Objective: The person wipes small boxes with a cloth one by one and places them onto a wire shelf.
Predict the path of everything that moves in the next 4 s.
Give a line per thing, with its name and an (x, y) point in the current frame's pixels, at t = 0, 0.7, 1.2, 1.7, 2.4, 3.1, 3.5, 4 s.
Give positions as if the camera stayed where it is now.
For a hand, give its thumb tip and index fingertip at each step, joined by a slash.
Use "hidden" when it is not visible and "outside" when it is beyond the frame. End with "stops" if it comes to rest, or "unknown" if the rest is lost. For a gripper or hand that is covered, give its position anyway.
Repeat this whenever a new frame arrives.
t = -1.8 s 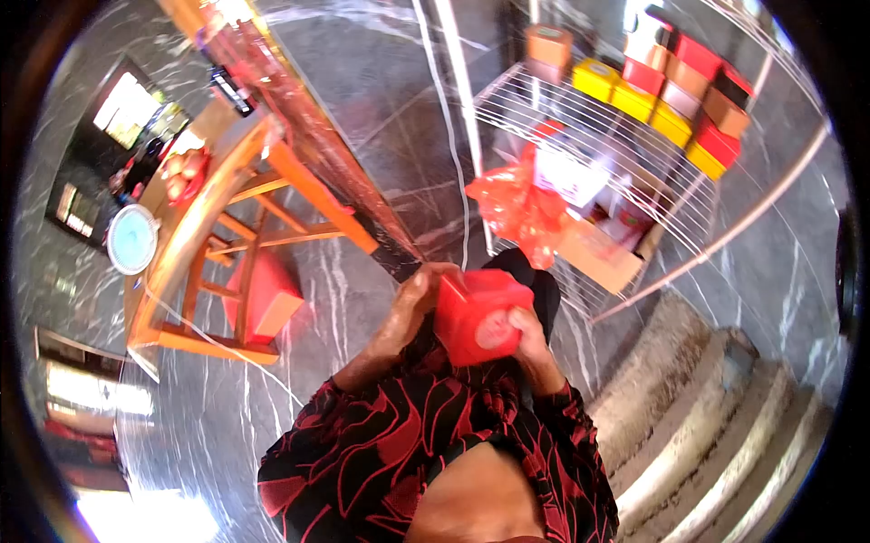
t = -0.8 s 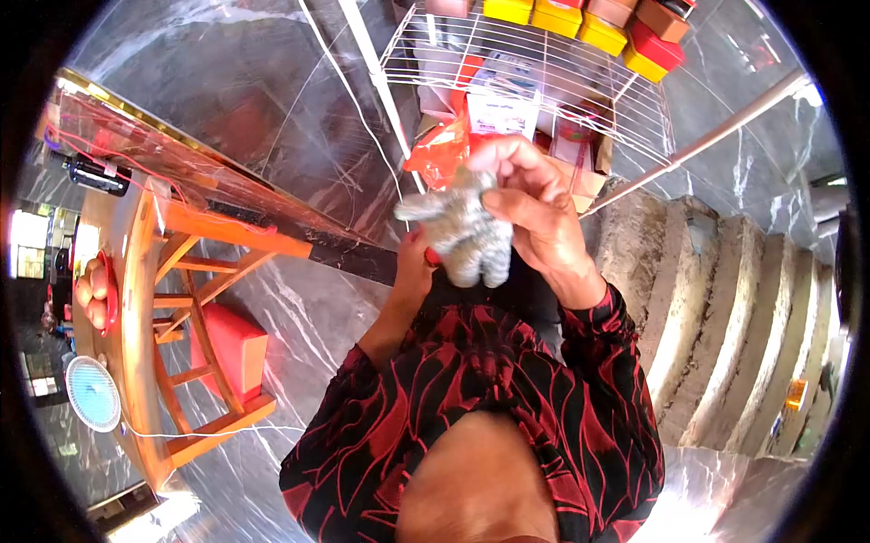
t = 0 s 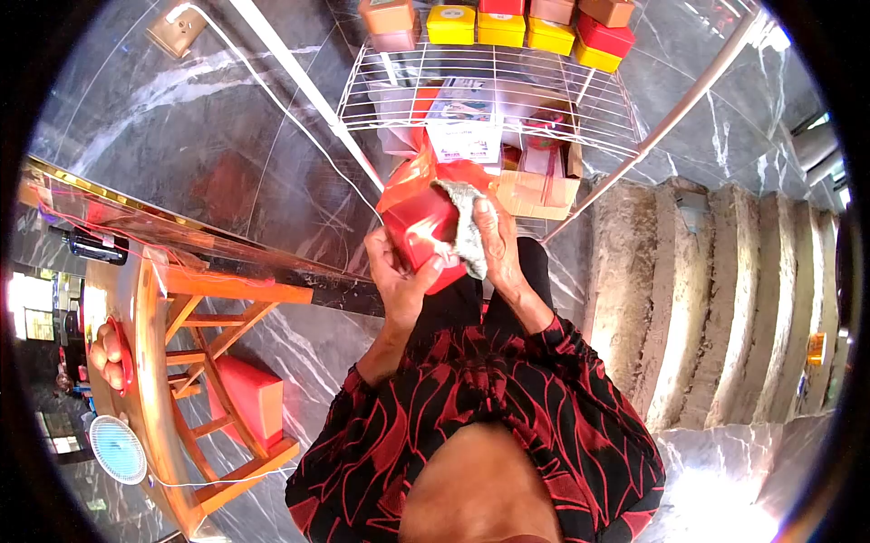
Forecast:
red tin box: (424, 233) (419, 252) (446, 275) (414, 241) (459, 268) (426, 225) (489, 276) (496, 285)
grey-green cloth: (466, 225) (457, 232) (481, 246) (463, 254) (505, 250) (470, 239) (527, 243) (515, 236)
left hand: (434, 255)/(400, 225) (436, 272)/(400, 231) (403, 275)/(425, 246) (401, 256)/(398, 217) (462, 292)/(454, 242) (414, 249)/(443, 231) (460, 296)/(475, 263) (494, 326)/(450, 228)
right hand: (473, 204)/(462, 203) (465, 216)/(458, 189) (491, 212)/(455, 223) (472, 246)/(470, 209) (518, 218)/(494, 223) (519, 272)/(476, 209) (565, 223)/(498, 203) (534, 219)/(492, 219)

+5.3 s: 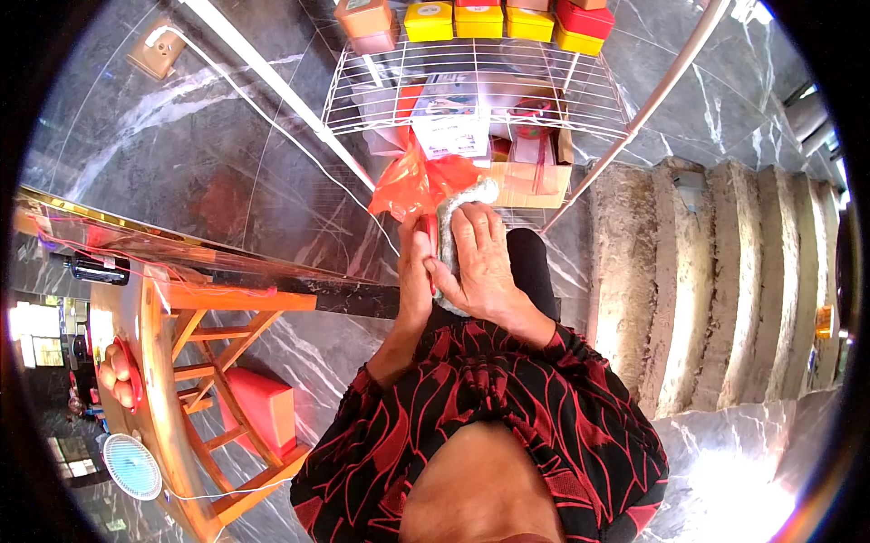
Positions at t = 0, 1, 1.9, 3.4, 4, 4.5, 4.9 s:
red tin box: (430, 240) (433, 267) (421, 260) (440, 251) (453, 262) (443, 248) (443, 255)
grey-green cloth: (450, 238) (455, 251) (461, 257) (475, 250) (496, 245) (489, 245) (442, 235)
left hand: (414, 234)/(419, 210) (403, 256)/(427, 228) (389, 246)/(424, 220) (431, 271)/(429, 238) (438, 270)/(425, 235) (406, 241)/(426, 230) (414, 247)/(437, 228)
right hand: (436, 260)/(455, 212) (468, 220)/(455, 210) (476, 212)/(461, 209) (500, 226)/(478, 207) (502, 204)/(467, 207) (514, 218)/(488, 213) (424, 288)/(420, 250)

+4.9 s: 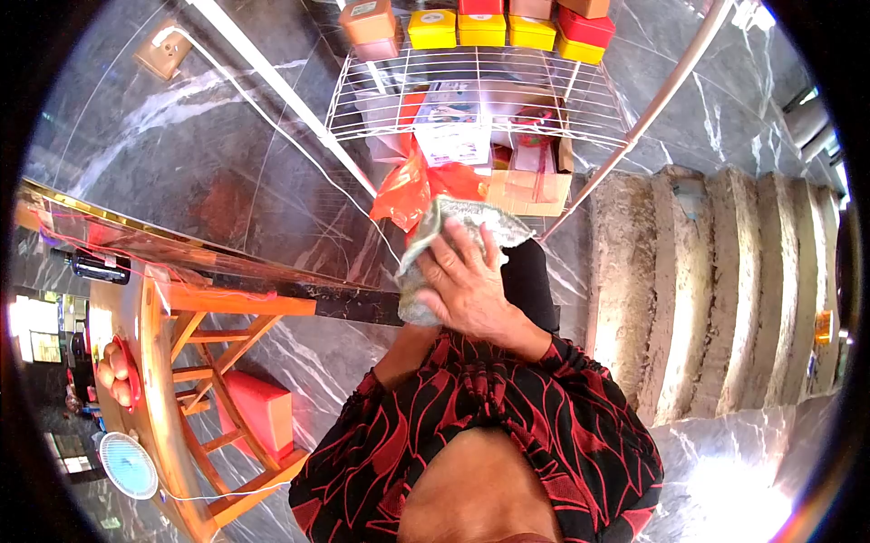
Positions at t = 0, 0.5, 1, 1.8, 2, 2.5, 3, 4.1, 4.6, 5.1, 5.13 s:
red tin box: (444, 261) (444, 269) (442, 268) (439, 266) (439, 262) (420, 244) (401, 194) outside outside stops
grey-green cloth: (443, 242) (466, 263) (440, 258) (475, 249) (483, 250) (481, 264) (559, 142) (542, 120) stops
left hand: (414, 253)/(438, 234) (446, 259)/(435, 245) (407, 245)/(422, 238) (419, 257)/(408, 233) (395, 261)/(401, 237) (365, 236)/(389, 214) (356, 196)/(378, 176) outside/(326, 2) outside/(327, 3) outside outside
right hand: (425, 294)/(420, 255) (465, 214)/(458, 223) (438, 268)/(450, 216) (489, 209)/(454, 204) (484, 228)/(467, 215) (501, 216)/(477, 217) (586, 97)/(568, 103) (542, 85)/(552, 103) stops

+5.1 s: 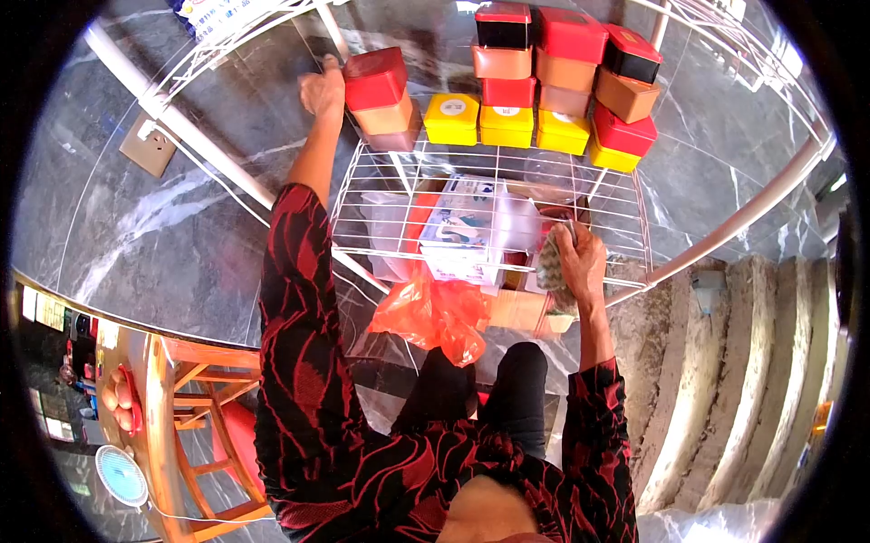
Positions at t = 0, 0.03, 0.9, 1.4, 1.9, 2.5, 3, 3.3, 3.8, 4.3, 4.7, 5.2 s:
grey-green cloth: (552, 267) (553, 269) (552, 266) (555, 263) (555, 273) (609, 467) (529, 415) (487, 444) (490, 451) (497, 446) (501, 460) (518, 447)
yellow tin box with round white label: (451, 118) (451, 118) (454, 113) (455, 132) (449, 248) (427, 364) (474, 429) (460, 429) (450, 435) (465, 455) (452, 459) (473, 435)
left hand: (335, 59)/(317, 76) (337, 62)/(319, 76) (472, 134)/(433, 107) (471, 153)/(431, 129) (452, 290)/(398, 228) (424, 406)/(378, 348) (463, 465)/(458, 412) (461, 471)/(455, 407) (444, 467)/(441, 393) (462, 489)/(469, 428) (432, 488)/(453, 420) (469, 458)/(445, 405)
right hand: (560, 226)/(569, 242) (560, 227)/(569, 243) (560, 229)/(570, 246) (560, 230)/(569, 244) (573, 239)/(568, 240) (662, 457)/(649, 396) (522, 382)/(523, 373) (462, 428)/(460, 412) (449, 434)/(446, 401) (463, 439)/(467, 406) (458, 468)/(457, 430) (504, 422)/(500, 395)

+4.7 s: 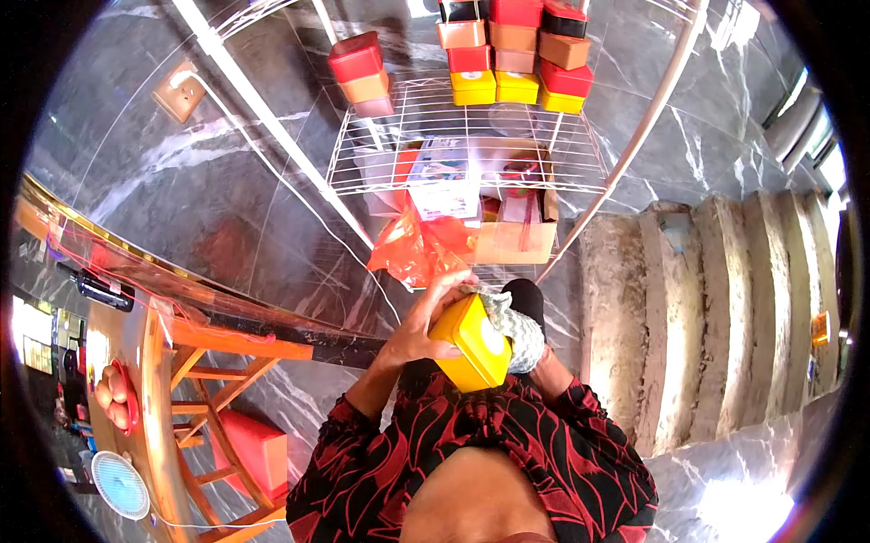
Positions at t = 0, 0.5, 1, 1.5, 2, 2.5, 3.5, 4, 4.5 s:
grey-green cloth: (518, 331) (530, 315) (527, 293) (517, 320) (531, 313) (539, 303) (543, 301) (491, 315) (549, 299)
yellow tin box with round white label: (470, 343) (484, 321) (488, 331) (466, 303) (486, 315) (495, 331) (488, 318) (438, 279) (485, 295)
left hand: (461, 348)/(467, 274) (489, 326)/(456, 274) (489, 343)/(474, 289) (467, 309)/(436, 270) (489, 333)/(461, 276) (495, 352)/(472, 293) (486, 326)/(478, 280) (423, 278)/(426, 263) (475, 299)/(477, 285)
right hand: (478, 352)/(470, 308) (512, 285)/(502, 271) (496, 270)/(504, 245) (480, 298)/(494, 263) (505, 291)/(499, 270) (500, 312)/(507, 278) (512, 283)/(514, 253) (470, 313)/(470, 290) (524, 282)/(514, 272)

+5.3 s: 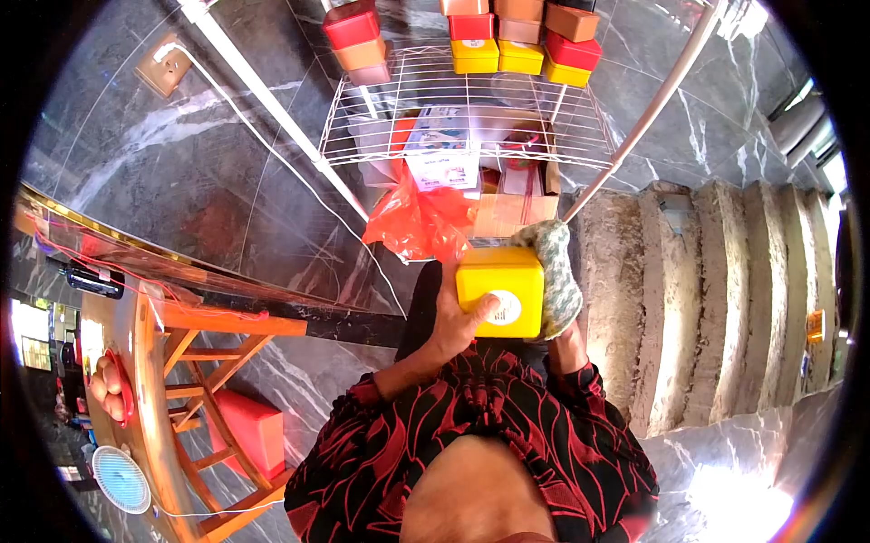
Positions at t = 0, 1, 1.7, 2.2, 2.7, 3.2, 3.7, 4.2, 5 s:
grey-green cloth: (556, 276) (519, 276) (528, 260) (527, 284) (544, 271) (528, 292) (543, 281) (507, 288) (535, 287)
yellow tin box with round white label: (500, 292) (477, 277) (488, 295) (473, 278) (494, 299) (470, 270) (489, 320) (451, 284) (484, 304)
left hand: (496, 301)/(478, 262) (481, 263)/(473, 252) (496, 299)/(477, 262) (439, 264)/(453, 240) (460, 290)/(474, 256) (458, 299)/(432, 252) (492, 307)/(486, 275) (432, 262)/(427, 247) (482, 298)/(467, 263)
right hand: (546, 241)/(526, 240) (492, 274)/(500, 240) (504, 255)/(511, 223) (487, 273)/(493, 246) (496, 274)/(502, 240) (489, 276)/(509, 245) (527, 259)/(521, 261) (488, 268)/(478, 247) (492, 277)/(496, 241)

